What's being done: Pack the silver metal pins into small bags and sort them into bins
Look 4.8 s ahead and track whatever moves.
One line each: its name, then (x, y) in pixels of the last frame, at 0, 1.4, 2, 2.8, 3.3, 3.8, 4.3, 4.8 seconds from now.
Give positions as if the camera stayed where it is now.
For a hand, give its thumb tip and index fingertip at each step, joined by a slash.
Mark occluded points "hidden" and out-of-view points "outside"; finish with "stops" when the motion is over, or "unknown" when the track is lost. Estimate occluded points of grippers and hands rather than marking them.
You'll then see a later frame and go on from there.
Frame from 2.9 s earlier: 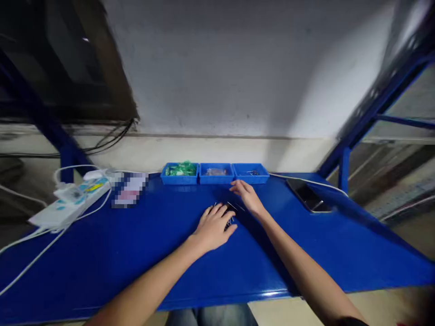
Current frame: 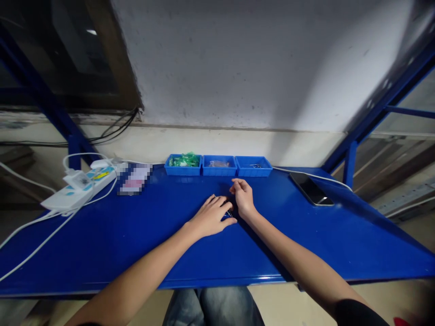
pile of silver metal pins: (227, 215) (208, 212) stops
silver metal pin: hidden hidden hidden hidden (213, 187) (256, 155) hidden hidden
left hand: (237, 222)/(233, 213) (197, 176)/(207, 183) (209, 189)/(213, 191) (212, 190)/(215, 193) (208, 185)/(209, 190) (209, 196)/(205, 196) (201, 199)/(205, 200) (204, 202)/(204, 203)
right hand: (235, 181)/(232, 182) (221, 187)/(218, 191) (227, 187)/(220, 184) (217, 194)/(217, 185) (220, 189)/(217, 194) (259, 164)/(260, 164) (220, 193)/(219, 194) (216, 197)/(214, 197)

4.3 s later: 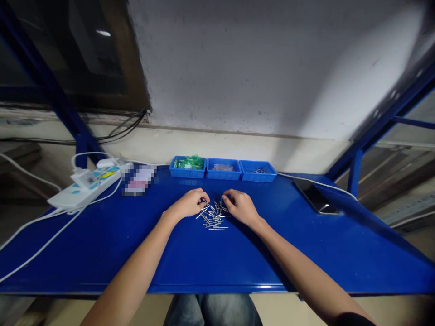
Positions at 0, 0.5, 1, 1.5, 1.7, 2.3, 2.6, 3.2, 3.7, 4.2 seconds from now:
silver metal pin: hidden hidden hidden hidden hidden (204, 206) (209, 200) (217, 196) (254, 165) hidden
left hand: (205, 202)/(209, 203) (209, 206)/(208, 207) (210, 197)/(209, 200) (215, 195)/(216, 192) (214, 190)/(214, 196) (197, 204)/(198, 207) (204, 198)/(206, 201) (212, 193)/(214, 196) (213, 204)/(214, 204) (209, 195)/(212, 197)
right hand: (225, 197)/(223, 197) (221, 201)/(219, 201) (218, 204)/(217, 199) (225, 195)/(223, 199) (222, 198)/(221, 199) (251, 180)/(254, 179) (217, 203)/(216, 194) (222, 197)/(221, 199) (255, 171)/(258, 170) (218, 205)/(218, 200)

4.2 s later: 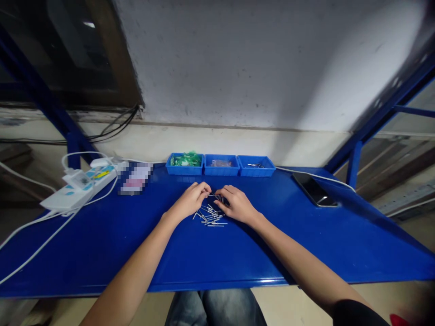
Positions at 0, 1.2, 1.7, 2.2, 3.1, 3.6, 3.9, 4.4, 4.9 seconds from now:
silver metal pin: (212, 195) (284, 157) hidden hidden hidden hidden hidden hidden hidden
left hand: (207, 192)/(210, 194) (210, 209)/(209, 207) (209, 196)/(207, 199) (212, 194)/(211, 199) (207, 206)/(210, 205) (204, 203)/(209, 202) (205, 200)/(205, 204) (215, 195)/(217, 197) (215, 194)/(213, 203)
right hand: (216, 202)/(216, 197) (286, 162)/(279, 164) (226, 193)/(224, 188) (221, 197)/(219, 198) (258, 167)/(262, 156) (219, 200)/(216, 195) (218, 200)/(215, 195) (223, 194)/(221, 196) (222, 196)/(222, 197)

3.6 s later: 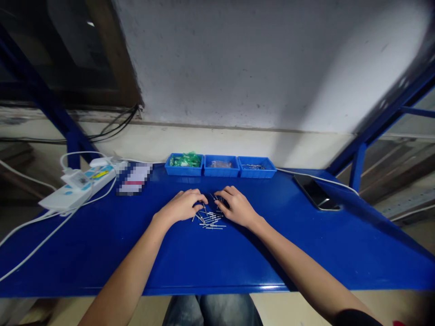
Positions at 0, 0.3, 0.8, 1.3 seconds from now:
left hand: (203, 205)/(208, 204) (204, 202)/(204, 206) (213, 197)/(216, 199) (213, 196)/(212, 206)

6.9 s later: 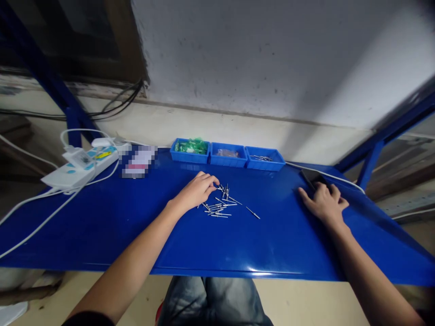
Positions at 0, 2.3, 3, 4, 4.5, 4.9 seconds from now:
left hand: (214, 187)/(218, 186) (214, 181)/(218, 180) (221, 181)/(222, 180) (220, 184)/(221, 188) (219, 183)/(218, 189) (218, 171)/(213, 183)
right hand: (302, 187)/(317, 182) (227, 205)/(218, 200) (228, 187)/(225, 187) (231, 189)/(229, 190) (231, 188)/(228, 189) (233, 176)/(228, 173)

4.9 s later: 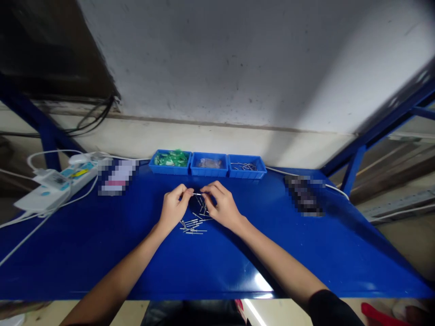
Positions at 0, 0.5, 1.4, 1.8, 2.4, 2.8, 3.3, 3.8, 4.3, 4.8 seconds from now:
silver metal pin: (197, 194) (228, 159) (227, 152) (229, 152) (227, 155) (231, 160) (219, 178) hidden hidden hidden
left hand: (190, 190)/(185, 202) (226, 156)/(225, 154) (222, 145)/(219, 162) (226, 153)/(224, 154) (221, 148)/(213, 170) (227, 161)/(227, 165) (212, 179)/(212, 186) (198, 197)/(198, 199) (200, 201)/(201, 204) (197, 205)/(198, 205)
right hand: (204, 195)/(199, 192) (236, 160)/(231, 158) (234, 154)/(233, 151) (234, 152)/(230, 157) (232, 156)/(230, 152) (238, 155)/(235, 163) (229, 178)/(228, 184) (223, 190)/(223, 186) (206, 205)/(205, 204) (208, 204)/(205, 205)

